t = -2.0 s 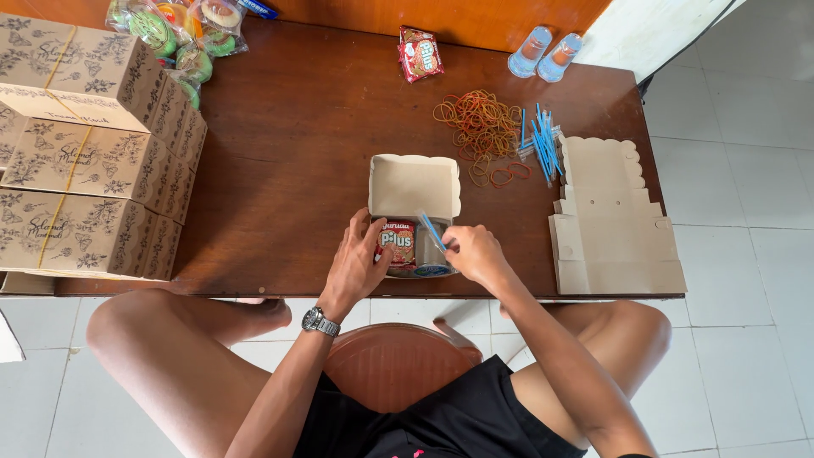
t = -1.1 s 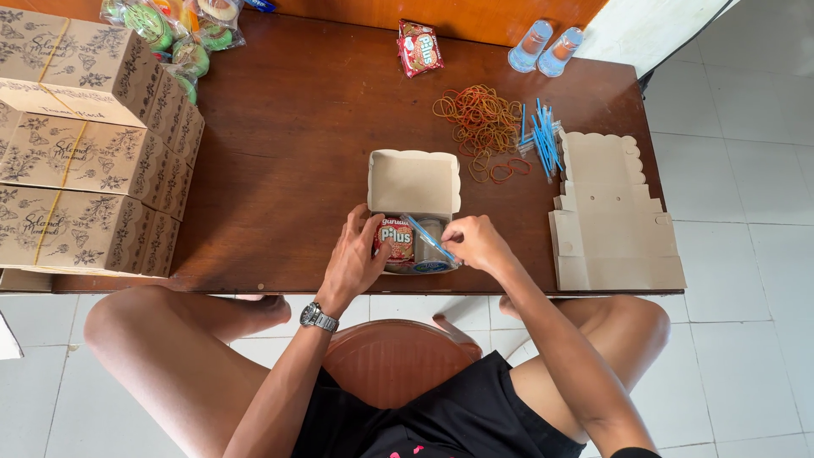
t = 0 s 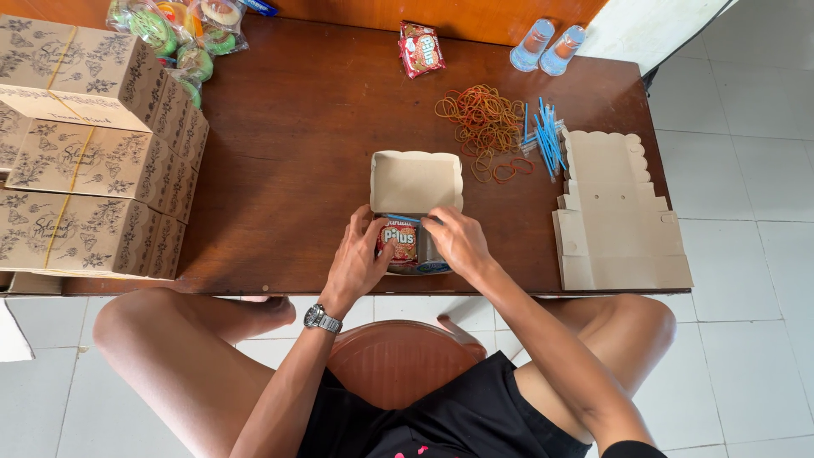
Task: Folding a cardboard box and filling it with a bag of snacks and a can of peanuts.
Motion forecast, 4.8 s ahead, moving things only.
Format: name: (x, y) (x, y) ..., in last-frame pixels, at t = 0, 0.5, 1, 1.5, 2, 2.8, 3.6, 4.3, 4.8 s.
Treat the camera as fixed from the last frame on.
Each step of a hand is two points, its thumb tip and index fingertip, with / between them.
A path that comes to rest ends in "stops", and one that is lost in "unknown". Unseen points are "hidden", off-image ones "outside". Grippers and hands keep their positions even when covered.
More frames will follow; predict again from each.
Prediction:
left hand: (392, 243)/(386, 223) (387, 227)/(368, 194) (364, 220)/(356, 180) (375, 226)/(377, 198) (359, 224)/(378, 206) (382, 248)/(368, 234) (388, 245)/(370, 241) (382, 221)/(363, 222) (380, 223)/(372, 231)
right hand: (433, 228)/(426, 227) (463, 189)/(459, 183) (461, 197)/(468, 180) (466, 214)/(468, 192) (467, 234)/(463, 208) (464, 242)/(465, 231) (456, 247)/(457, 239) (455, 225)/(461, 221) (452, 225)/(454, 231)

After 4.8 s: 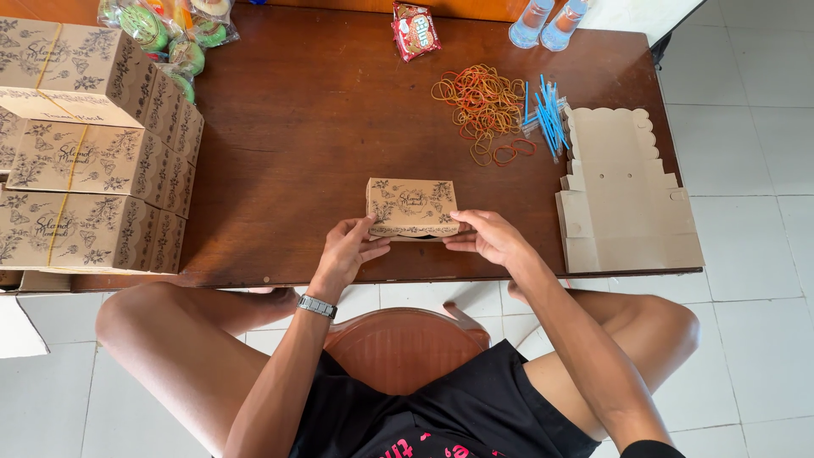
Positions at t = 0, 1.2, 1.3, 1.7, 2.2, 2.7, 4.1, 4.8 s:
left hand: (373, 214)/(368, 221) (392, 214)/(390, 231) (391, 212)/(391, 229) (392, 213)/(395, 230) (393, 217)/(393, 233) (391, 222)/(389, 237) (381, 206)/(369, 181) (463, 218)/(462, 187)
right hand: (449, 213)/(452, 218) (446, 214)/(451, 222) (445, 209)/(452, 223) (444, 214)/(452, 225) (443, 220)/(452, 225) (441, 222)/(452, 224) (446, 206)/(456, 180) (450, 213)/(459, 184)

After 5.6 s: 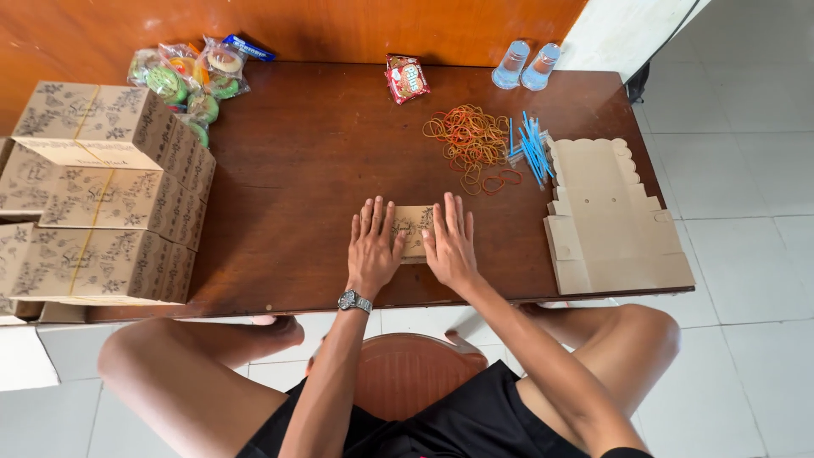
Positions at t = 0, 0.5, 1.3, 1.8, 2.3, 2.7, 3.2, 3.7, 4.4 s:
yellow rubber band: hidden (473, 188) (472, 185) (476, 186) (490, 204) (502, 229) (475, 251) (452, 249) (446, 251)
left hand: (404, 232)/(392, 204) (404, 235)/(387, 204) (396, 233)/(371, 201) (395, 232)/(372, 200) (396, 232)/(376, 203) (396, 232)/(376, 204) (398, 233)/(376, 204) (397, 231)/(367, 201) (390, 229)/(365, 212)
right hand: (424, 232)/(433, 207) (419, 236)/(427, 209) (466, 200)/(471, 196) (469, 200)/(477, 201) (498, 202)/(501, 205) (514, 222)/(517, 220) (468, 259)/(471, 246) (446, 241)/(453, 225) (437, 248)/(442, 235)

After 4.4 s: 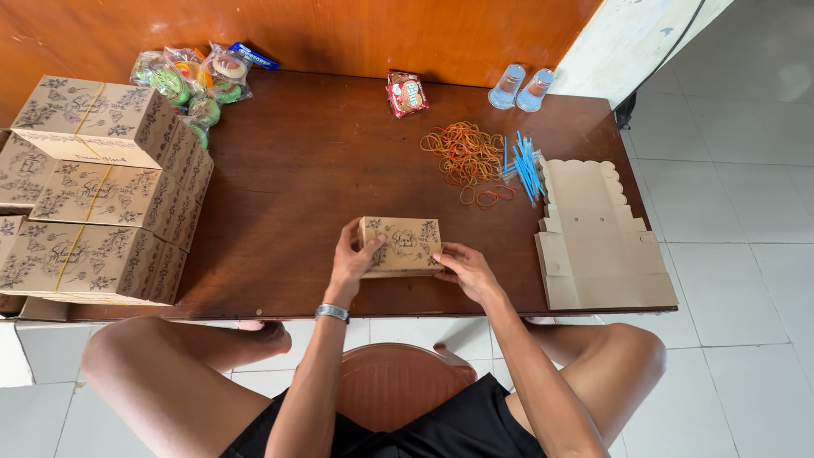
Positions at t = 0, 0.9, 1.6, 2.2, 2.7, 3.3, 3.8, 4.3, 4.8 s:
brown floral cardboard snack box: (401, 246) (395, 254) (391, 298) (413, 317) (420, 303) (431, 286) (414, 277) (391, 259) (386, 259)
yellow rubber band: (440, 260) (437, 266) (434, 261) (414, 261) (421, 279) (430, 277) (419, 264) (399, 241) (389, 247)
left hand: (386, 236)/(362, 218) (375, 260)/(354, 238) (433, 240)/(433, 265) (399, 251)/(378, 249) (399, 287)/(382, 290) (390, 299)/(401, 296) (393, 271)/(394, 245) (372, 265)/(381, 241) (365, 260)/(372, 244)
right hand: (431, 256)/(435, 244) (429, 244)/(435, 238) (422, 274)/(424, 247) (436, 292)/(415, 264) (455, 273)/(435, 247) (463, 238)/(446, 233) (449, 234)/(438, 233) (429, 246)/(431, 237) (427, 260)/(426, 261)

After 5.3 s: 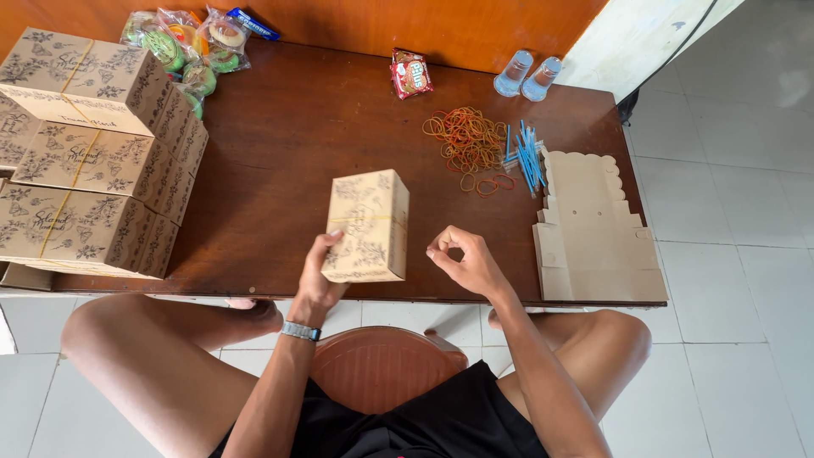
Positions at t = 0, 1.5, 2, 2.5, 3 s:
brown floral cardboard snack box: (365, 226) (389, 266) (382, 275) (384, 262) (381, 257)
yellow rubber band: (365, 221) (396, 260) (386, 271) (386, 260) (382, 256)
left hand: (342, 231)/(362, 224) (380, 244)/(377, 250) (378, 252)/(375, 260) (381, 239)/(374, 249) (354, 253)/(332, 252)
right hand: (431, 254)/(442, 257) (418, 234)/(416, 232) (400, 254)/(406, 248) (392, 275)/(410, 225) (403, 252)/(412, 234)

